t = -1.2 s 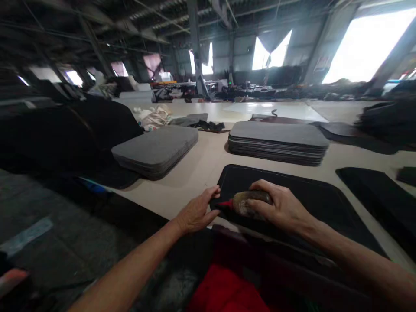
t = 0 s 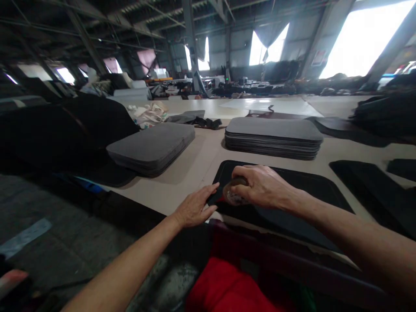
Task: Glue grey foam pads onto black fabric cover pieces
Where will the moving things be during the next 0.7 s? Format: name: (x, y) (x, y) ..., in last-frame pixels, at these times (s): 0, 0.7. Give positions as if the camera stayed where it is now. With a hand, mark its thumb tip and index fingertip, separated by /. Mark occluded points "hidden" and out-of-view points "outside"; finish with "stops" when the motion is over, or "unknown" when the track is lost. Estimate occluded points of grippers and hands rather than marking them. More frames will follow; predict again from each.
glue bottle with red nozzle: (234, 192) (284, 202)
right hand: (237, 187)/(237, 185) (286, 195)/(284, 192)

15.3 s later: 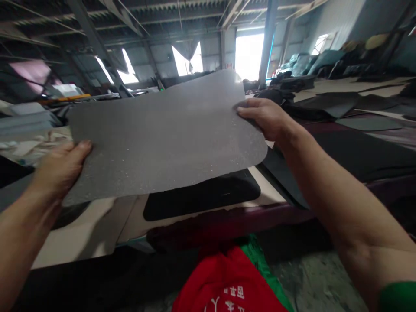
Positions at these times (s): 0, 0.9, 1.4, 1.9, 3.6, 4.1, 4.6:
grey foam pad: (166, 143) (198, 182) (200, 183) (199, 185) stops
left hand: (91, 145)/(94, 154) (152, 177)/(150, 183) (156, 179)/(153, 185) (157, 179)/(155, 185) (155, 186)/(155, 181) (156, 189)/(155, 184) (154, 192)/(154, 183)
right hand: (236, 113)/(234, 113) (242, 158)/(243, 161) (242, 163)/(244, 165) (242, 165)/(244, 167) unknown

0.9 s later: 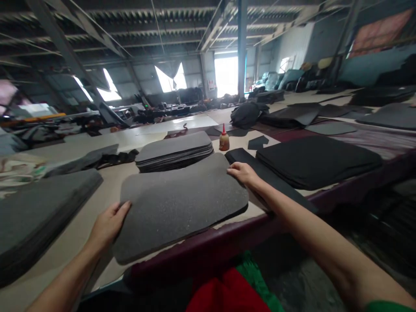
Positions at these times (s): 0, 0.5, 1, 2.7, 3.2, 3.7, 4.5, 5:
left hand: (132, 203)/(130, 209) (138, 204)/(135, 211) (139, 204)/(137, 210) (136, 212)/(136, 206) (138, 215)/(137, 209) (136, 219)/(136, 208) (214, 207)/(208, 193) (176, 220)/(167, 205)

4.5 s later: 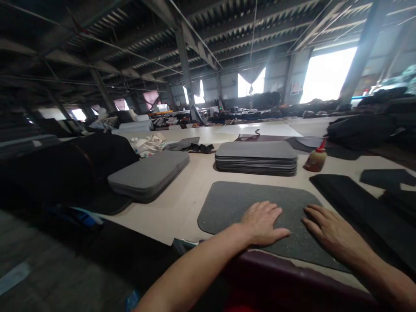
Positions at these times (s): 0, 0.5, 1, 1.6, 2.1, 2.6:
left hand: (294, 234)/(284, 212) (245, 222)/(235, 202) (226, 197)/(224, 194) (230, 196)/(225, 186) stops
right hand: (312, 224)/(303, 218) (311, 226)/(303, 218) (306, 222)/(303, 216) (295, 207)/(300, 198) (283, 199)/(297, 191) (280, 198)/(288, 189)

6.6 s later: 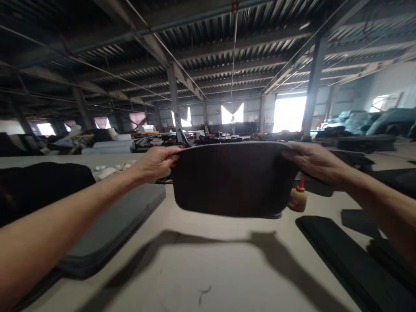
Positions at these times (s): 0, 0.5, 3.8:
grey foam pad: (231, 145) (238, 183) (232, 185)
black fabric cover piece: (400, 258) hidden outside
left hand: (180, 158)/(185, 159) (202, 187)/(209, 186) unknown
right hand: (280, 151)/(279, 155) (276, 192)/(264, 188) outside

